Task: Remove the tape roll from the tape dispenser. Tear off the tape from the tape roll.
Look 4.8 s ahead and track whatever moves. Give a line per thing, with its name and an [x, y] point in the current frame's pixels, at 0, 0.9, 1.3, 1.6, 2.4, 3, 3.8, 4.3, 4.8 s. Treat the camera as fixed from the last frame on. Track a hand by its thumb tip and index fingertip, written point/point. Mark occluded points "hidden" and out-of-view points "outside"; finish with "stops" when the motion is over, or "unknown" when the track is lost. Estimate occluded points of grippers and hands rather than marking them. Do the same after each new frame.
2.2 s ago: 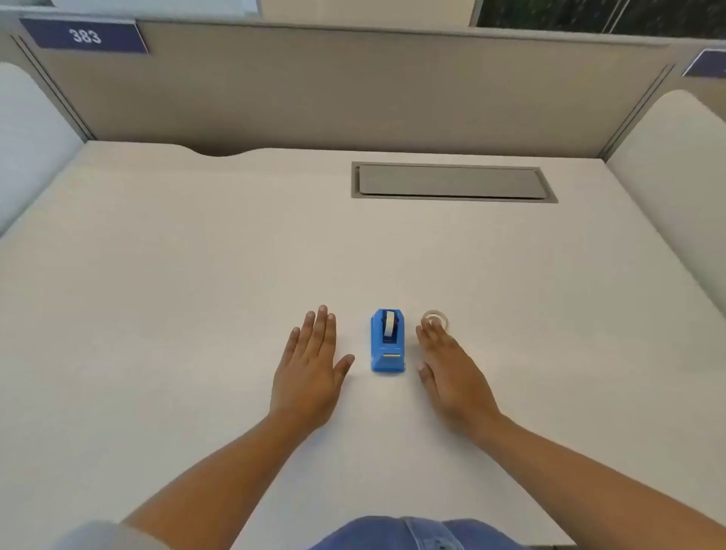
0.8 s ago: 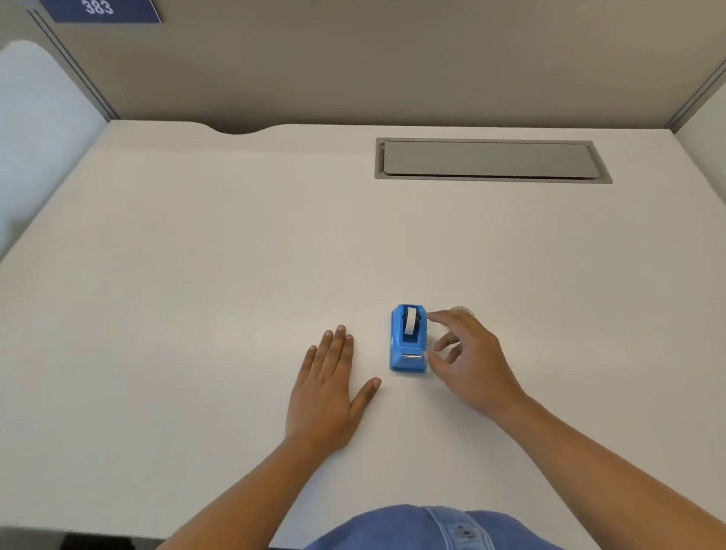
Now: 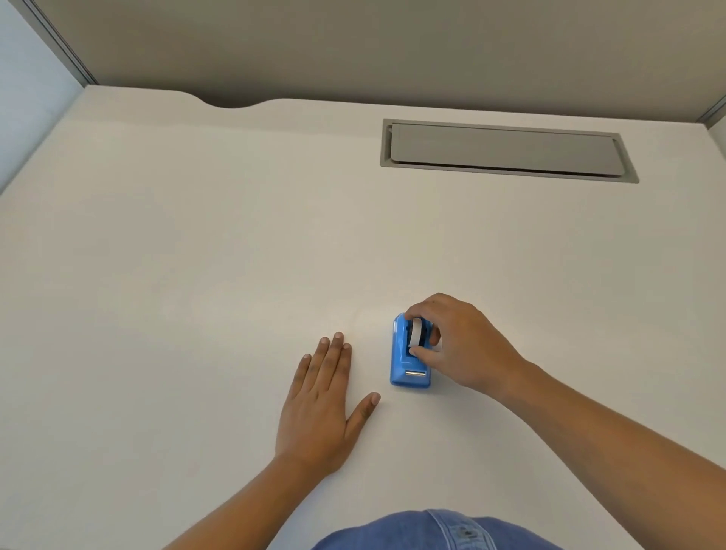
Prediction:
white tape roll: [415, 332] [415, 331] [417, 329] [417, 330] [411, 315] [433, 343] [440, 382] [448, 384] [453, 381]
black plastic spindle: [416, 333] [418, 332] [420, 330] [420, 331] [417, 315] [437, 344] [442, 385] [450, 386] [457, 381]
left hand: [373, 393]/[343, 338] [436, 381]/[409, 315] [439, 380]/[409, 313] [439, 379]/[410, 314] [439, 380]/[408, 318] [445, 388]/[423, 327] [456, 406]/[432, 365] [467, 404]/[436, 384] [436, 384]/[448, 389]
right hand: [415, 347]/[404, 320] [418, 342]/[407, 328] [418, 343]/[408, 328] [417, 344]/[408, 330] [411, 328]/[401, 317] [426, 361]/[422, 345] [448, 417]/[444, 372] [461, 416]/[457, 379] [454, 408]/[465, 376]

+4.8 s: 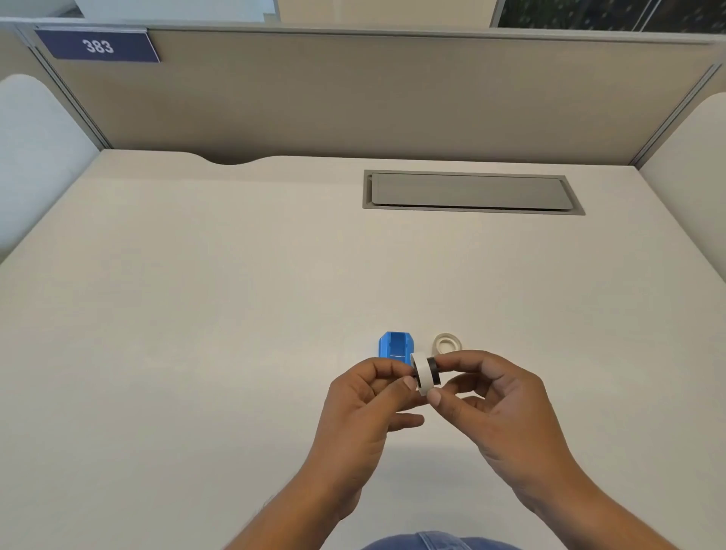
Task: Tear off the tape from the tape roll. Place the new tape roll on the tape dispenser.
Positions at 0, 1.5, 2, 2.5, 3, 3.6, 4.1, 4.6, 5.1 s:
white tape roll: [423, 372] [417, 371] [424, 374] [417, 362] [432, 369] [445, 368] [434, 365] [474, 352] [479, 349]
black plastic spindle: [427, 372] [424, 370] [428, 370] [417, 363] [423, 373] [428, 365] [406, 348] stops
left hand: [411, 378]/[420, 380] [413, 380]/[413, 385] [414, 381]/[416, 358] [439, 366]/[424, 344] [433, 380]/[424, 357] [412, 363]/[424, 353] [391, 349]/[402, 338] [391, 356]/[399, 349] [390, 355]/[397, 347]
right hand: [426, 395]/[431, 364] [417, 396]/[421, 360] [424, 400]/[422, 360] [419, 395]/[425, 363] [420, 393]/[419, 364] [447, 378]/[432, 347] [437, 376]/[443, 367] [455, 372]/[480, 344] [469, 363]/[471, 339]

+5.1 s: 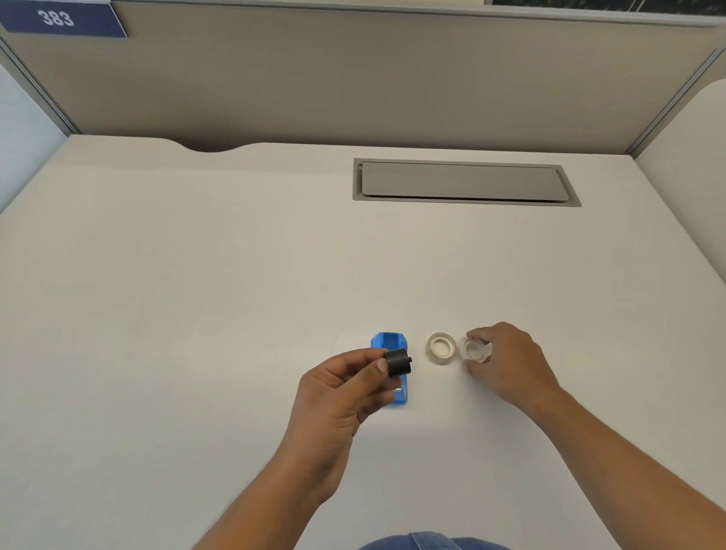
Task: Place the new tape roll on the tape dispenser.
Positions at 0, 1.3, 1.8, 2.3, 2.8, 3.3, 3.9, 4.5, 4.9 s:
black plastic spindle: [397, 362] [379, 365] [392, 389] [400, 403] [405, 416] [395, 395] [399, 378] [392, 340] [394, 342]
clear tape roll: [441, 347] [426, 349] [425, 405] [416, 421] [405, 420] [397, 400] [398, 378] [391, 337] [392, 339]
left hand: [383, 364]/[391, 355] [365, 367]/[379, 359] [375, 396]/[392, 380] [386, 399]/[405, 386] [396, 416]/[405, 405] [380, 389]/[395, 397] [384, 378]/[394, 372] [382, 336]/[384, 333] [395, 379]/[376, 310]
right hand: [465, 364]/[466, 338] [416, 356]/[409, 333] [429, 428]/[423, 388] [406, 433]/[409, 389] [401, 459]/[413, 393] [413, 408]/[413, 371] [405, 392]/[402, 369] [395, 350]/[393, 333] [398, 352]/[397, 337]

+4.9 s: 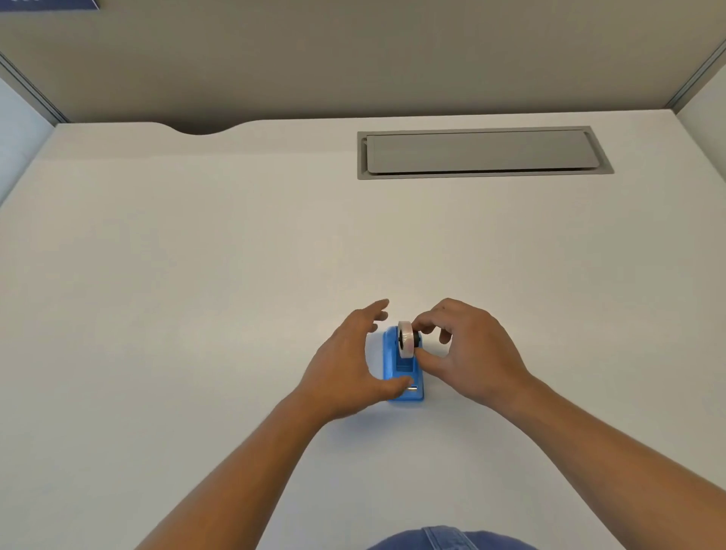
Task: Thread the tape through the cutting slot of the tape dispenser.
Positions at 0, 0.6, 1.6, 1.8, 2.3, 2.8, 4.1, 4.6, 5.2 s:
left hand: [410, 380]/[387, 305] [411, 402]/[388, 299] [409, 395]/[387, 312] stops
right hand: [413, 351]/[411, 334] [410, 349]/[408, 333] [406, 342]/[403, 334] [409, 347]/[407, 332] [412, 352]/[406, 337] [400, 342]/[398, 348] [403, 424]/[405, 419] [404, 421]/[406, 416] [404, 414]/[406, 399]

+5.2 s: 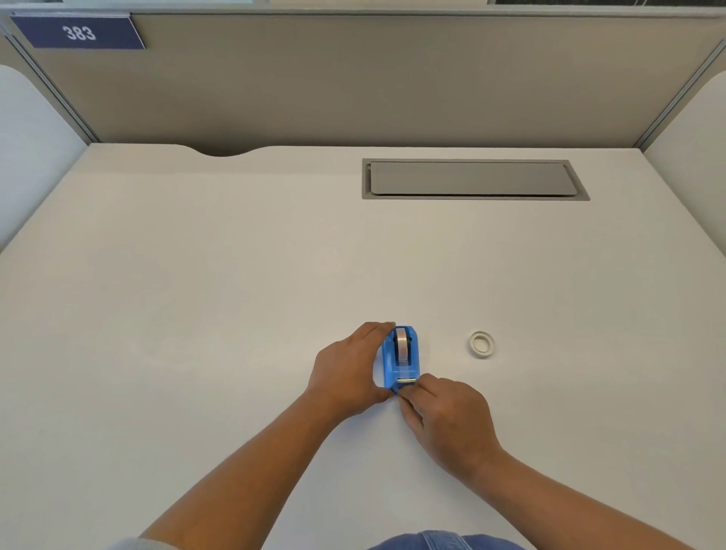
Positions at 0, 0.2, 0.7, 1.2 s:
right hand: [401, 404]/[403, 391] [401, 413]/[403, 398] [412, 386]/[420, 369] [407, 393]/[418, 375]

